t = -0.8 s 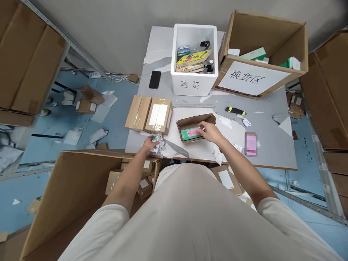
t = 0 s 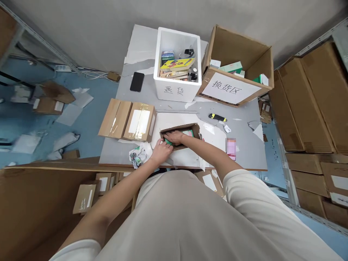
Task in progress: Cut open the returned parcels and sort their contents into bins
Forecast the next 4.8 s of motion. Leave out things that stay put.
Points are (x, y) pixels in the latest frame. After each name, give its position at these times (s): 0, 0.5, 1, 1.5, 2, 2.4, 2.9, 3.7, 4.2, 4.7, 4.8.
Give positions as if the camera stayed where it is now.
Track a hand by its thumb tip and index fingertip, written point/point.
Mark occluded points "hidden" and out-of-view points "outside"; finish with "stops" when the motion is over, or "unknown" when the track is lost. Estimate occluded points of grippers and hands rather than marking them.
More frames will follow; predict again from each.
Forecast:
open brown cardboard box: (181, 136) (180, 137) (181, 128) (184, 125) (170, 136) stops
green product carton: (182, 136) (182, 136) (196, 124) (185, 152) (186, 154) (183, 154) (185, 159) (193, 178) stops
light blue bottle: hidden hidden hidden (184, 148) (185, 151) (185, 153) (186, 156) (178, 132) (184, 131) (185, 134) (185, 135)
left hand: (172, 151)/(171, 154) (171, 148)/(171, 153) (165, 134)/(168, 138) (172, 135)/(175, 129) (186, 162)/(186, 142) (185, 161)/(186, 142) unknown
right hand: (172, 144)/(165, 138) (175, 144)/(166, 139) (198, 131)/(205, 120) (184, 156)/(187, 150) (189, 159)/(189, 150) (186, 154)/(182, 151) (197, 155)/(193, 154) (190, 105)/(182, 105) (193, 108)/(190, 106) (198, 116)/(198, 108) (198, 116)/(199, 109)

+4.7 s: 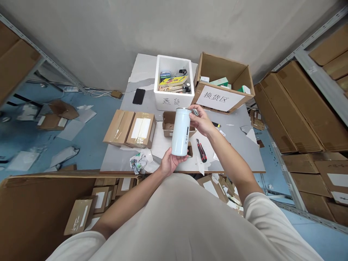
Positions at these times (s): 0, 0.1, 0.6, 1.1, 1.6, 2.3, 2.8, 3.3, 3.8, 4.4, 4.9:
green product carton: (188, 151) (188, 151) (188, 151) (188, 151) (188, 151) (181, 149) (181, 149) (180, 150) (183, 151) (216, 116) (236, 80)
light blue bottle: (181, 132) (181, 132) (180, 131) (185, 131) (188, 134) (189, 149) (183, 151) (181, 152) (183, 152) hidden hidden
left hand: (171, 146)/(183, 146) (171, 146)/(182, 145) (170, 148)/(181, 147) (173, 148)/(180, 148) (169, 149)/(177, 147) (184, 160)/(182, 145) (184, 158)/(181, 148) (183, 159)/(180, 147) (182, 159)/(182, 149) (172, 140)/(171, 130) (168, 133)/(172, 131)
right hand: (190, 114)/(190, 110) (190, 115)/(191, 110) (193, 117)/(191, 108) (194, 115)/(195, 112) (198, 119)/(196, 111) (197, 148)/(199, 137) (183, 153)/(186, 145) (179, 158)/(183, 147) (185, 162)/(184, 146) (223, 116)/(223, 105) (232, 78)/(236, 73)

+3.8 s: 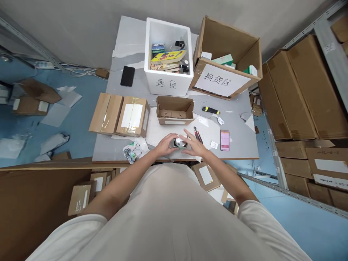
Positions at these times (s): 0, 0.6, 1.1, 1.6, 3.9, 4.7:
open brown cardboard box: (175, 111) (175, 111) (175, 111) (175, 111) (253, 205) hidden
crumpled white and green packing wrap: (134, 151) (134, 151) (134, 151) (134, 151) (238, 202) hidden
green product carton: (180, 143) (215, 108) (243, 62) (239, 65) hidden (239, 64)
left hand: (179, 149)/(179, 139) (168, 130)/(167, 118) (164, 121)/(168, 119) (162, 132)/(162, 125) (243, 191)/(237, 195) (158, 155)/(155, 152)
right hand: (182, 153)/(181, 136) (229, 104)/(229, 90) (242, 55)/(248, 48) (238, 66)/(247, 58) (258, 232)/(262, 236) (222, 145)/(225, 143)

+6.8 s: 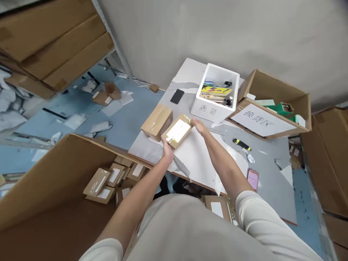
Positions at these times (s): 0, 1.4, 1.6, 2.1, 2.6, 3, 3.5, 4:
taped cardboard parcel with white top label: (177, 132) (195, 158) stops
right hand: (192, 116)/(189, 121) (211, 177)/(213, 168) (215, 173)/(213, 170) (220, 173)/(215, 173) (212, 178)/(214, 172) (220, 167)/(219, 171) (216, 177)/(216, 171) (218, 171)/(218, 170)

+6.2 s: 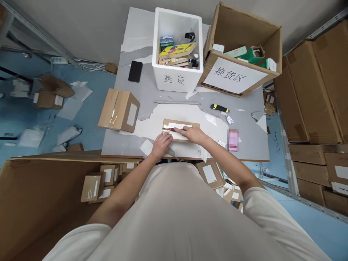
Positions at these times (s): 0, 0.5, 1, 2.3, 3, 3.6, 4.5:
red and black utility knife: (179, 130) (180, 131) (215, 137) (211, 146) (206, 139) (198, 115) (205, 139)
left hand: (172, 141)/(175, 140) (172, 140)/(174, 138) (172, 140)/(175, 138) (179, 141)/(179, 119) (168, 122)/(168, 117) (173, 146)/(171, 143) (171, 120)/(169, 116)
right hand: (184, 135)/(174, 129) (193, 134)/(180, 130) (228, 142)/(212, 135) (212, 152)/(209, 143) (205, 140)/(204, 140) (196, 116)/(197, 116) (204, 139)/(203, 138)

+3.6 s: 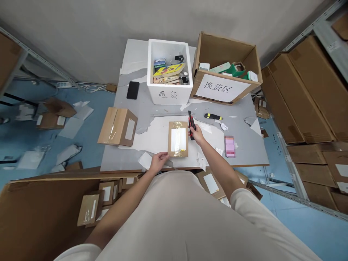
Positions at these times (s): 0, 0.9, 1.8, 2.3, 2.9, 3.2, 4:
red and black utility knife: (191, 125) (199, 147) (198, 146) (201, 149) (207, 154) (200, 143) (195, 140)
left hand: (170, 156)/(169, 154) (166, 132)/(165, 128) (173, 149)/(169, 131) (174, 149)/(170, 130) (173, 147)/(170, 129) (162, 138)/(157, 126) (158, 143)/(159, 141)
right hand: (190, 126)/(191, 126) (199, 148)/(199, 147) (199, 150)/(200, 142) (202, 153)/(200, 144) (208, 158)/(206, 151) (199, 147)/(200, 145) (192, 144)/(194, 143)

